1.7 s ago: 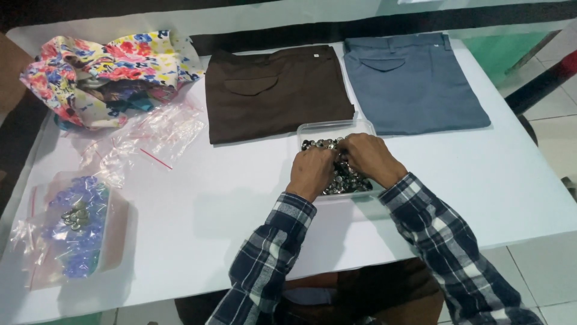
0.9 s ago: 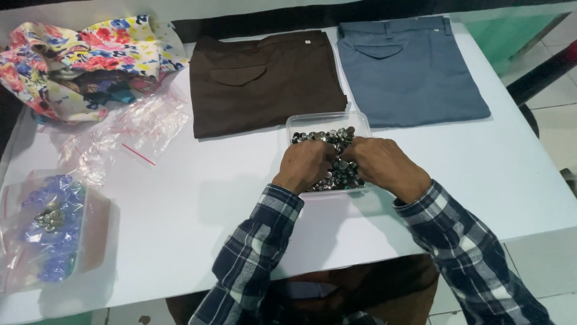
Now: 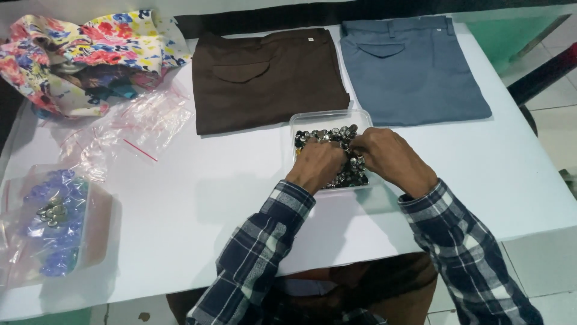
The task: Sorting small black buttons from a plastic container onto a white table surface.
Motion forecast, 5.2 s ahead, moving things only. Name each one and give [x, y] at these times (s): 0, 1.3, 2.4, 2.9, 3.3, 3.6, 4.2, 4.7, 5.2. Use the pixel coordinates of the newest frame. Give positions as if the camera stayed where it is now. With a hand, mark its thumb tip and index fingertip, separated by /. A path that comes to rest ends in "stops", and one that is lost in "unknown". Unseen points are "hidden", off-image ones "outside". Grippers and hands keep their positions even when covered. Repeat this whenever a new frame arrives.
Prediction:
left hand: [336, 164]/[339, 165] [345, 154]/[348, 151] [341, 154]/[346, 153] [348, 143]/[349, 138] [346, 148]/[347, 134] [345, 151]/[346, 130] [336, 164]/[339, 162] [343, 158]/[347, 155] [341, 155]/[345, 148]
right hand: [361, 147]/[350, 147] [359, 150]/[350, 145] [362, 148]/[354, 139] [359, 149]/[350, 139] [357, 150]/[349, 139] [355, 150]/[349, 139] [356, 149]/[349, 140] [359, 154]/[352, 145] [352, 160]/[345, 150]

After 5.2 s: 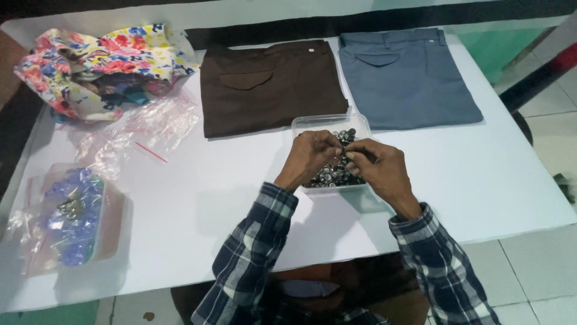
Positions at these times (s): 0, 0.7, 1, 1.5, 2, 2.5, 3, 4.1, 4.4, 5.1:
small black button: [340, 150] [250, 174] stops
small black button: [345, 151] [255, 173] stops
left hand: [341, 152]/[344, 146] [237, 179]/[240, 177] [240, 179]/[241, 175] [240, 177]/[240, 172] [244, 176]/[242, 172] [245, 176]/[242, 170] [247, 178]/[238, 170] [320, 153]/[318, 160] stops
right hand: [351, 156]/[345, 147] [255, 175]/[254, 171] [255, 174]/[253, 169] [253, 173]/[253, 165] [252, 172]/[252, 165] [253, 172]/[254, 165] [254, 175]/[255, 165] [334, 167]/[337, 168] [329, 171]/[330, 171] [332, 161]/[322, 156]

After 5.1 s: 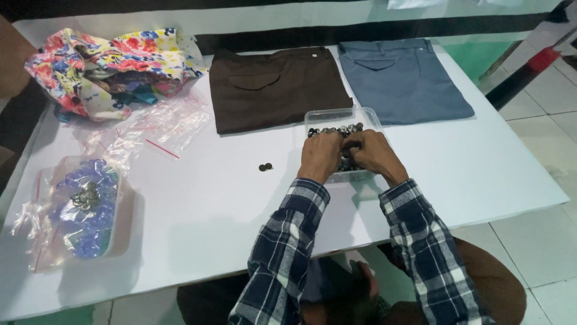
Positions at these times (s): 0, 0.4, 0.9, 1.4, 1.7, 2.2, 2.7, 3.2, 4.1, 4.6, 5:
small black button: hidden hidden hidden hidden hidden hidden hidden hidden [282, 156] [262, 176] [264, 171]
small black button: hidden hidden hidden hidden hidden hidden hidden hidden [304, 150] [272, 174] [270, 171]
left hand: [334, 146]/[334, 150] [337, 144]/[337, 145] [337, 145]/[338, 144] [340, 144]/[342, 141] [341, 145]/[341, 143] [342, 152]/[341, 148] [343, 150]/[343, 146] [345, 150]/[345, 146] [284, 156]/[275, 158] [264, 177]/[257, 175] [264, 178]/[258, 170]
right hand: [351, 150]/[340, 147] [349, 147]/[339, 140] [350, 147]/[341, 138] [355, 153]/[345, 142] [355, 153]/[344, 144] [356, 151]/[341, 133] [353, 148]/[342, 138] [357, 147]/[343, 141] [304, 154]/[298, 149] [274, 173]/[268, 168] [274, 169]/[268, 166]

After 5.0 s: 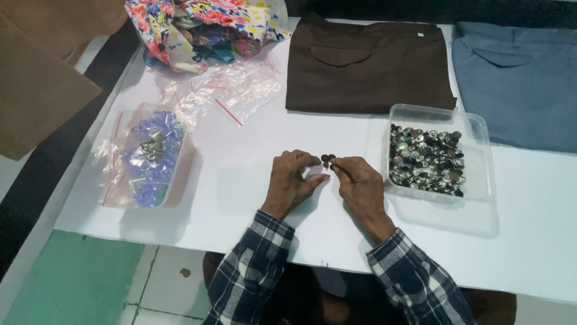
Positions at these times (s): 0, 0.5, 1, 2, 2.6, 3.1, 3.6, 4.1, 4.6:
left hand: [325, 175]/[320, 164] [319, 171]/[319, 163] [320, 167]/[319, 155] [417, 161]/[425, 160] [414, 158]/[416, 160] [413, 158]/[419, 152] [419, 161]/[419, 161] [415, 155]/[421, 148] [439, 150]/[450, 142]
right hand: [338, 167]/[333, 162] [336, 170]/[339, 158] [336, 167]/[342, 151] [468, 156]/[450, 149] [459, 155]/[448, 149] [443, 162]/[438, 156] [460, 155]/[451, 147] [440, 152]/[441, 152] [446, 148]/[437, 148]

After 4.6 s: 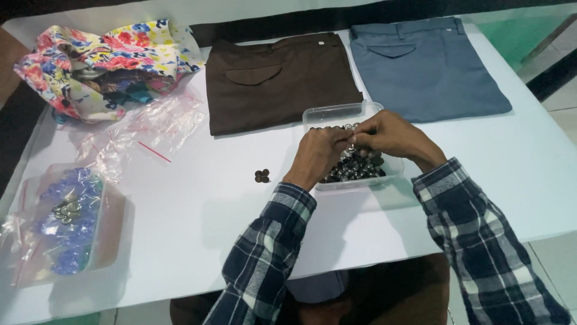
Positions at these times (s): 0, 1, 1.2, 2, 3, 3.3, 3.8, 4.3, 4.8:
small black button: hidden hidden hidden hidden [349, 133] [347, 129] [257, 194] [253, 185] [254, 182]
small black button: hidden hidden hidden hidden [356, 132] [352, 129] [263, 195] [259, 182] [261, 181]
left hand: [346, 143]/[353, 134] [335, 134]/[341, 113] [336, 139]/[343, 125] [334, 150]/[336, 151] [347, 135]/[352, 122] [347, 135]/[350, 123] [253, 196]/[252, 187] [247, 189]/[251, 183] [248, 188]/[250, 177]
right hand: [351, 141]/[346, 142] [367, 149]/[353, 144] [367, 146]/[365, 143] [362, 159]/[359, 153] [357, 136]/[355, 124] [352, 132]/[350, 122] [270, 198]/[262, 193] [262, 184]/[259, 178] [264, 183]/[264, 176]

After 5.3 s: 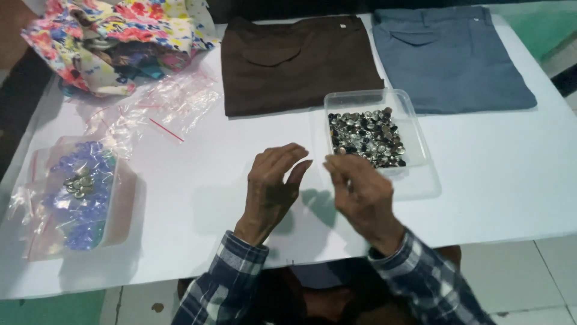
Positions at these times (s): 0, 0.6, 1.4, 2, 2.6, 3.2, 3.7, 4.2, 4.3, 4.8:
left hand: [308, 163]/[308, 155] [344, 142]/[353, 142] [356, 140]/[357, 147] [359, 143]/[361, 130] [366, 131]/[369, 126] [365, 125]/[374, 120] [367, 125]/[369, 131] [364, 128]/[369, 129] [362, 129]/[368, 127] [362, 130]/[367, 120]
right hand: [326, 168]/[326, 165] [365, 139]/[368, 137] [385, 125]/[375, 119] [382, 139]/[383, 131] [380, 128]/[374, 121] [379, 131]/[375, 122] [377, 126]/[374, 120] [400, 139]/[393, 134] [402, 146]/[398, 140] [386, 132]/[378, 125]

